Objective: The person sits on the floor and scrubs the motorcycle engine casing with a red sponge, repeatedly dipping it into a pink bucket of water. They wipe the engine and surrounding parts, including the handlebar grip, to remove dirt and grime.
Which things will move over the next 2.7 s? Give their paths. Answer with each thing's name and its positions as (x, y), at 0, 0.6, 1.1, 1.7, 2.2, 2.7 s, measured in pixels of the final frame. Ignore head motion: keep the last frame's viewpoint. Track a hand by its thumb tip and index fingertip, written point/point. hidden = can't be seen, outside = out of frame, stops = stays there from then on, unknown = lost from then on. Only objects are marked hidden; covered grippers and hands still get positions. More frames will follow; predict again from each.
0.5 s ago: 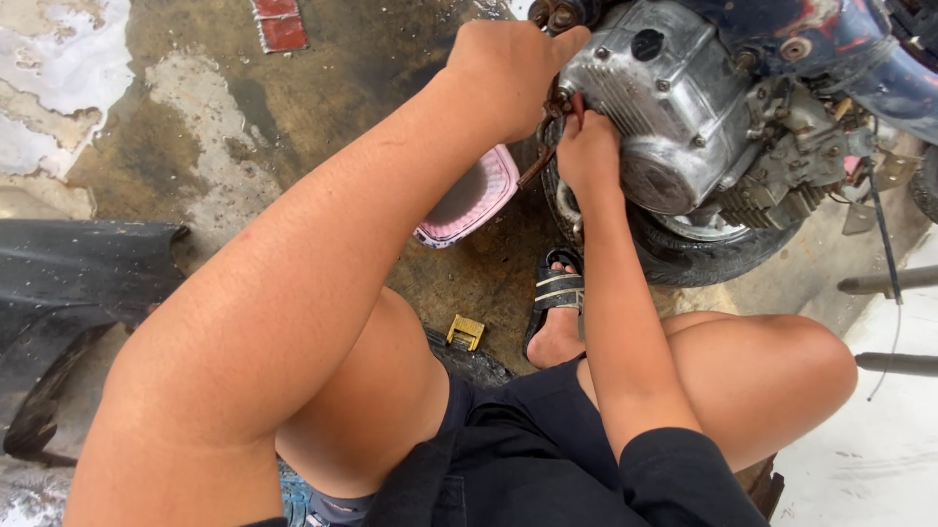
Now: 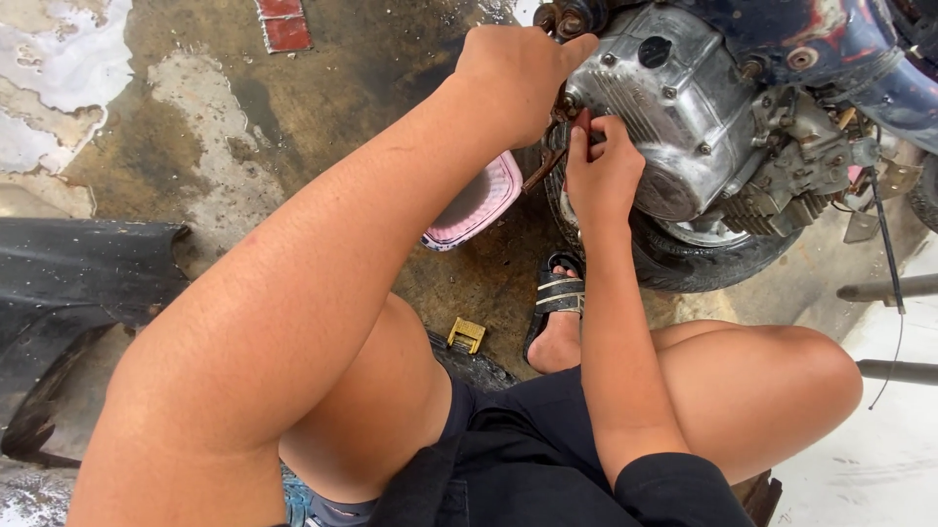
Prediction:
red sponge: (583, 122) hidden hidden (579, 180) (584, 126) (549, 135)
left hand: (511, 95)/(591, 23) (510, 85)/(589, 20) (524, 77)/(589, 24) (600, 125)/(596, 97) (584, 86)/(597, 79) (557, 103)/(549, 89)
right hand: (578, 128)/(586, 131) (595, 106)/(599, 126) (614, 101)/(613, 118) (593, 153)/(598, 136) (576, 142)/(590, 120) (566, 126)/(577, 128)

